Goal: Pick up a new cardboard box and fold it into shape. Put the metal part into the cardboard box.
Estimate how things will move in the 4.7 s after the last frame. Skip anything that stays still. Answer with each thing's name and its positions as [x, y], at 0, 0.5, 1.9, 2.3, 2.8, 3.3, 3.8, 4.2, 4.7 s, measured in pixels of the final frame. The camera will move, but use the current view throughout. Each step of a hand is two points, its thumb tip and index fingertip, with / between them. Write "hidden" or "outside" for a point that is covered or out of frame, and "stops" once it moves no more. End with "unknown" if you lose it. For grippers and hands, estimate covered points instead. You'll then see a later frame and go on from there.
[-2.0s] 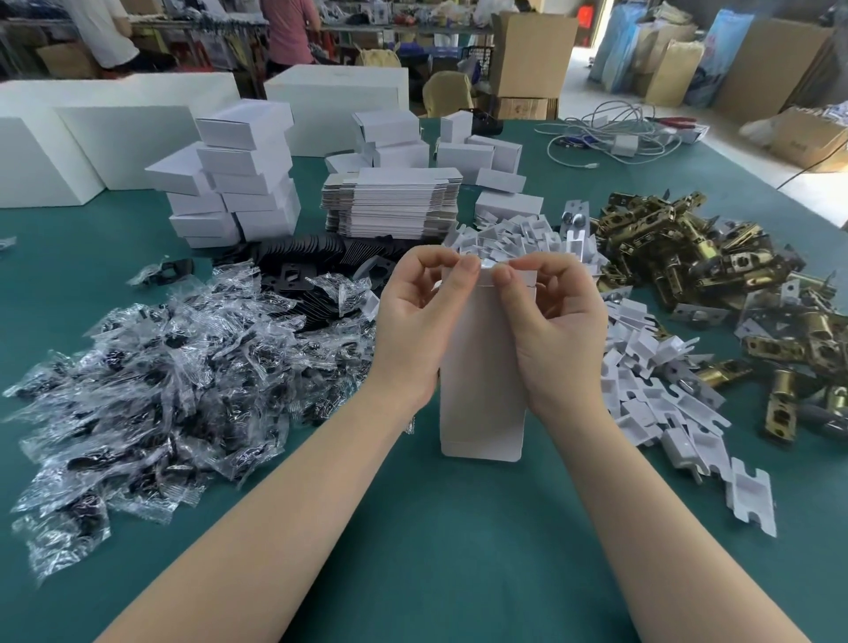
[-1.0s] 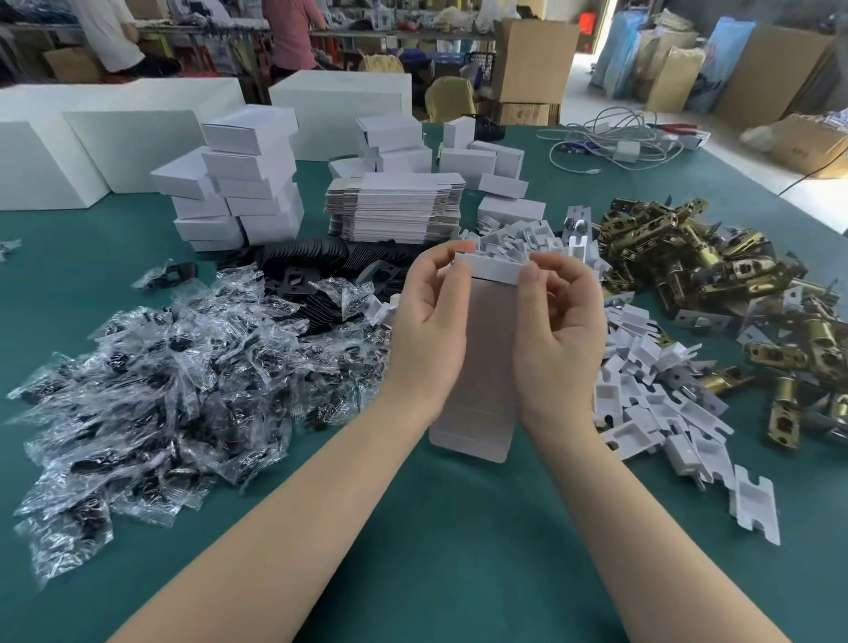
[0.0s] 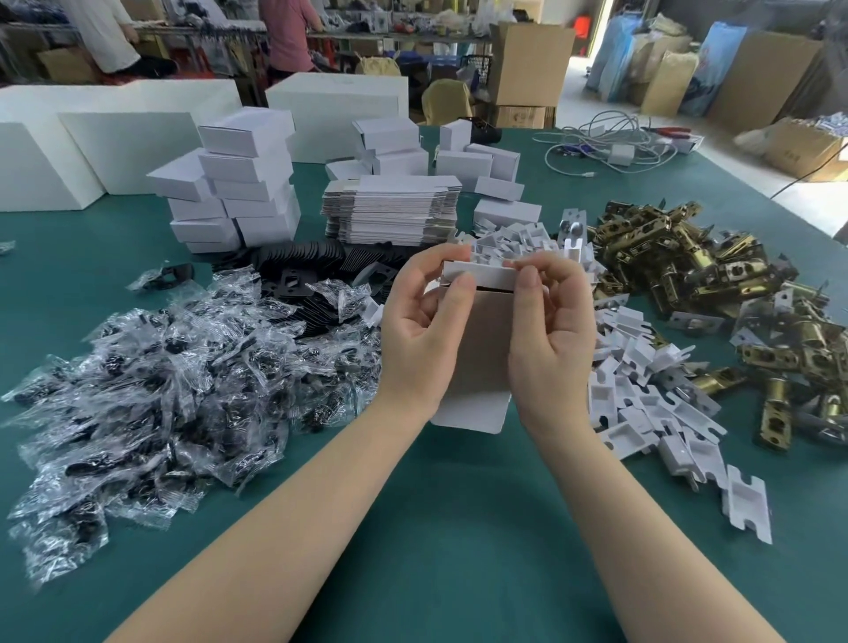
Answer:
small white cardboard box: [478, 345] [478, 348] [463, 356] [450, 350] [496, 294] [460, 291] [486, 314] [487, 317] [495, 327]
left hand: [471, 275]/[469, 252] [464, 266]/[474, 259] [459, 273]/[459, 252] [423, 302]/[438, 283] [454, 284]/[468, 285] [459, 307]/[440, 280] [474, 329]/[460, 292] [480, 327]/[465, 296] [485, 341]/[475, 310]
right hand: [525, 273]/[520, 265] [506, 276]/[517, 281] [512, 277]/[499, 254] [476, 353]/[461, 289] [478, 324]/[483, 305] [489, 308]/[481, 287] [638, 268]/[637, 247] [670, 326]/[690, 325] [681, 322]/[692, 321]

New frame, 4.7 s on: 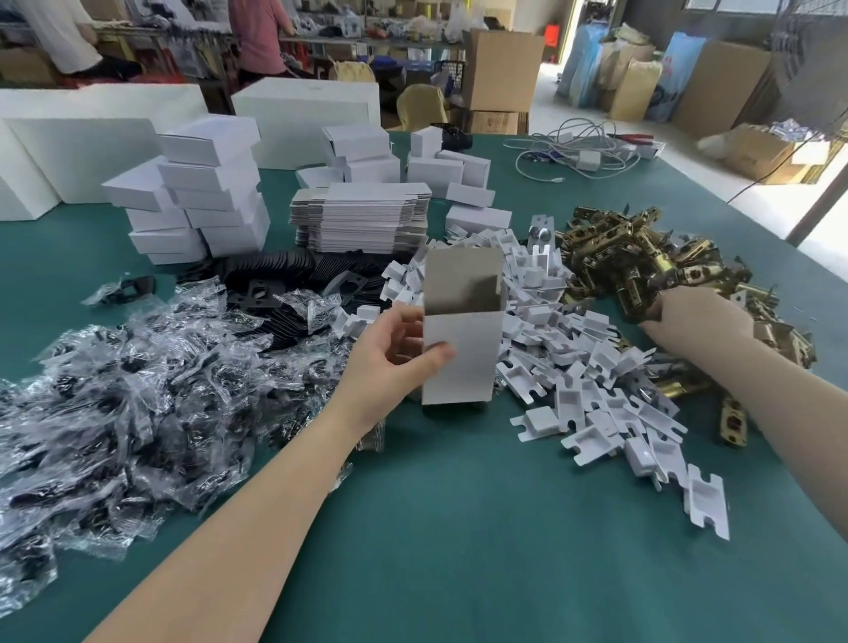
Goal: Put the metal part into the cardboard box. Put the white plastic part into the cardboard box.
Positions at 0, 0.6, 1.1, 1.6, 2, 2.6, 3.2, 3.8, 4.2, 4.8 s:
small white cardboard box: [462, 335] [454, 326] [452, 317] [450, 324] [444, 327] [450, 317] [447, 317] [455, 327] [423, 312] [443, 319]
brass metal latch: hidden [665, 336] [610, 227] [451, 265] [437, 288] hidden hidden hidden hidden hidden
white plastic part: [521, 382] [521, 382] [521, 382] [521, 382] [521, 382] [519, 368] [520, 283] [487, 303] [440, 261] [444, 270]
left hand: [453, 349]/[443, 318] [445, 337]/[431, 302] [441, 333]/[426, 303] [440, 332]/[425, 305] [439, 332]/[427, 304] [438, 328]/[427, 299] [444, 345]/[418, 318] [450, 360]/[427, 332] [434, 338]/[400, 314] [443, 348]/[414, 325]
right hand: [645, 323]/[655, 323] [635, 305]/[651, 305] [633, 203]/[634, 194] [442, 234]/[443, 213] [426, 291]/[434, 279] [501, 376]/[491, 349] [536, 260]/[535, 254] [502, 300]/[503, 290] [462, 252]/[463, 246] [444, 255]/[439, 254]

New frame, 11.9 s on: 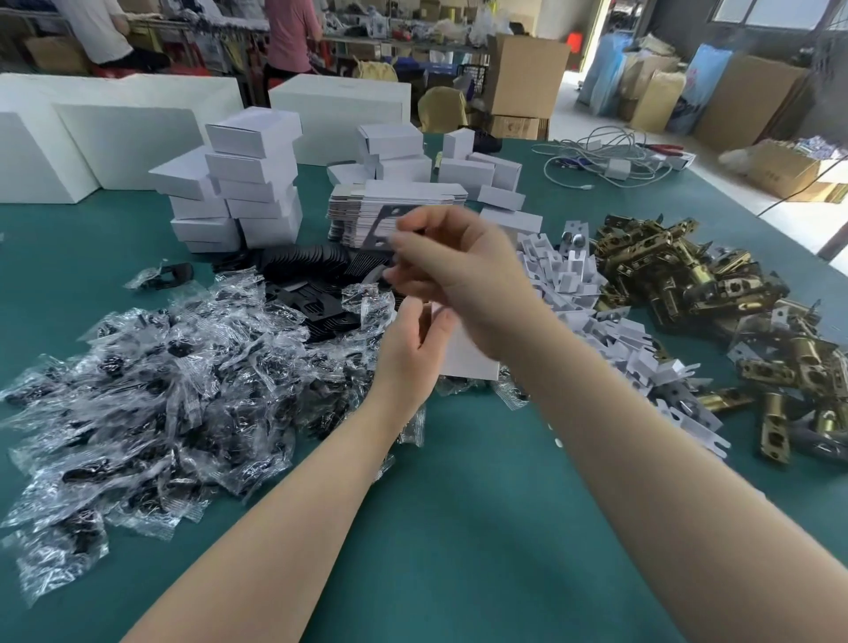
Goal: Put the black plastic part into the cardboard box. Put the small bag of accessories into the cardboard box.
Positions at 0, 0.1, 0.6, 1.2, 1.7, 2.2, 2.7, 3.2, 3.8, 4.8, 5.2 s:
small white cardboard box: [469, 353] [470, 328] [480, 314] [478, 311] [479, 312] [480, 318] [483, 316] [484, 299] [481, 306] [506, 296] [525, 292]
black plastic plate: [390, 227] [436, 203] [489, 267] [490, 242] [477, 277] [483, 266] hidden hidden hidden hidden hidden
left hand: [444, 307]/[447, 286] [449, 307]/[449, 287] [461, 313]/[456, 279] [453, 316]/[452, 281] [455, 317]/[447, 283] [454, 302]/[450, 275] [460, 314]/[447, 275] [458, 318]/[457, 280] [284, 235]/[299, 219] [453, 441]/[456, 395] [363, 379]/[373, 386]
right hand: [393, 244]/[399, 234] [434, 221]/[446, 197] [511, 258]/[494, 246] [507, 229]/[490, 217] [491, 279]/[474, 276] [493, 257]/[478, 262] [499, 275]/[474, 287] [469, 327]/[487, 309] [460, 348]/[490, 316] [475, 338]/[507, 324] [488, 329]/[526, 315]

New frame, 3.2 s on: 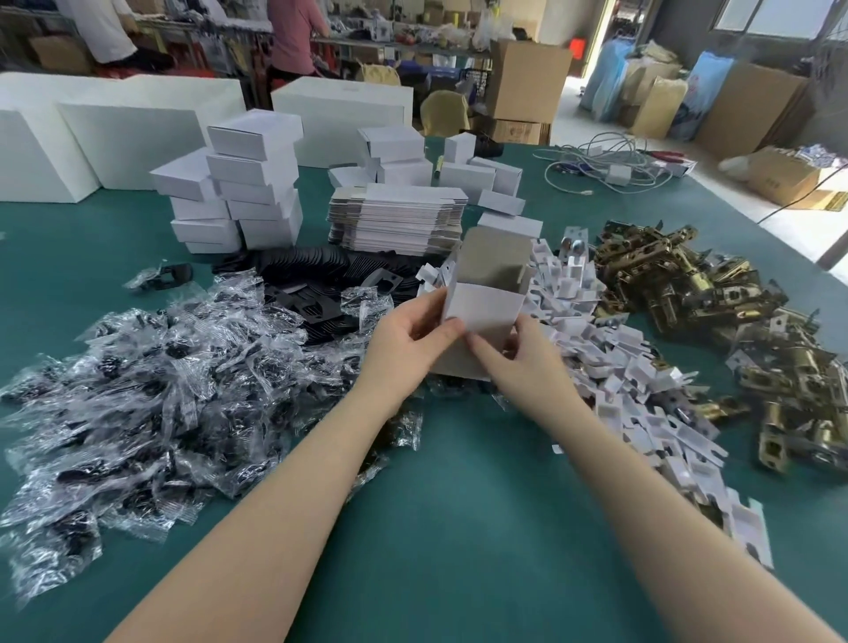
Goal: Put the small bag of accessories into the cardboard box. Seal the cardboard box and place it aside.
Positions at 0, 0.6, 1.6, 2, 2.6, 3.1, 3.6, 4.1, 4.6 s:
small white cardboard box: [482, 304] [479, 310] [504, 301] [524, 298] [516, 300] [513, 300] [479, 317] stops
small clear bag of accessories: hidden hidden hidden hidden hidden [372, 311] [498, 231] hidden hidden
left hand: [456, 322]/[455, 284] [283, 238]/[298, 221] [449, 446]/[453, 399] [359, 382]/[370, 389] [383, 285]/[389, 279] [381, 298]/[384, 293] [498, 237]/[511, 221] [486, 263]/[467, 216] [453, 290]/[452, 261]
right hand: [467, 331]/[485, 314] [457, 353]/[488, 321] [473, 343]/[505, 329] [486, 334]/[524, 320] [483, 334]/[519, 317] [478, 334]/[513, 321] [459, 351]/[488, 321] [460, 349]/[487, 323] [498, 318]/[519, 272]

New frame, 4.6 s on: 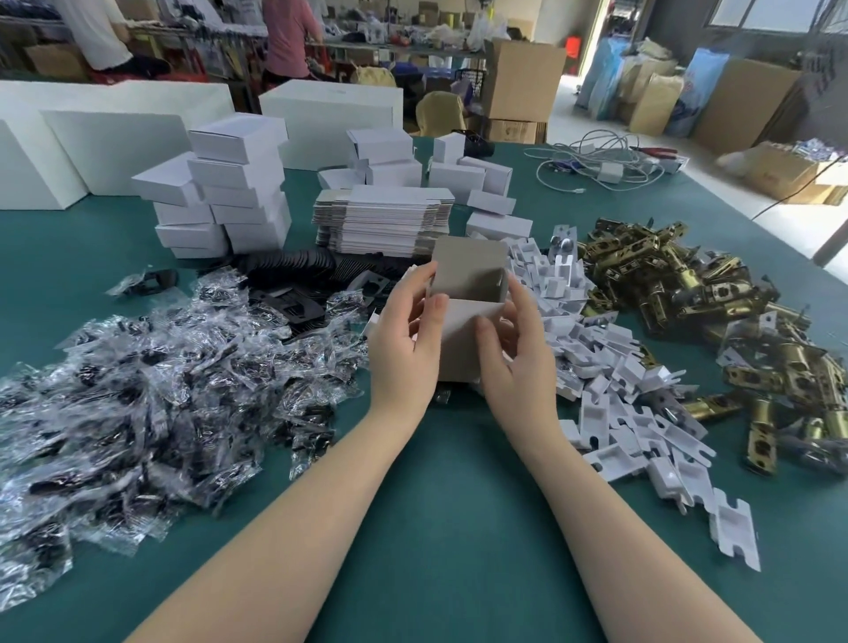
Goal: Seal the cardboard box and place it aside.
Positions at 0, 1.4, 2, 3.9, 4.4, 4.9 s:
small white cardboard box: [464, 316] [466, 334] [470, 337] [209, 37] [179, 119] [164, 158]
left hand: [434, 293]/[432, 263] [449, 309]/[446, 297] [457, 300]/[455, 281] [213, 77]/[201, 74] unknown
right hand: [481, 320]/[502, 273] [488, 321]/[484, 302] [493, 309]/[492, 292] [471, 341]/[468, 310] [455, 343]/[447, 330] [451, 343]/[443, 337]

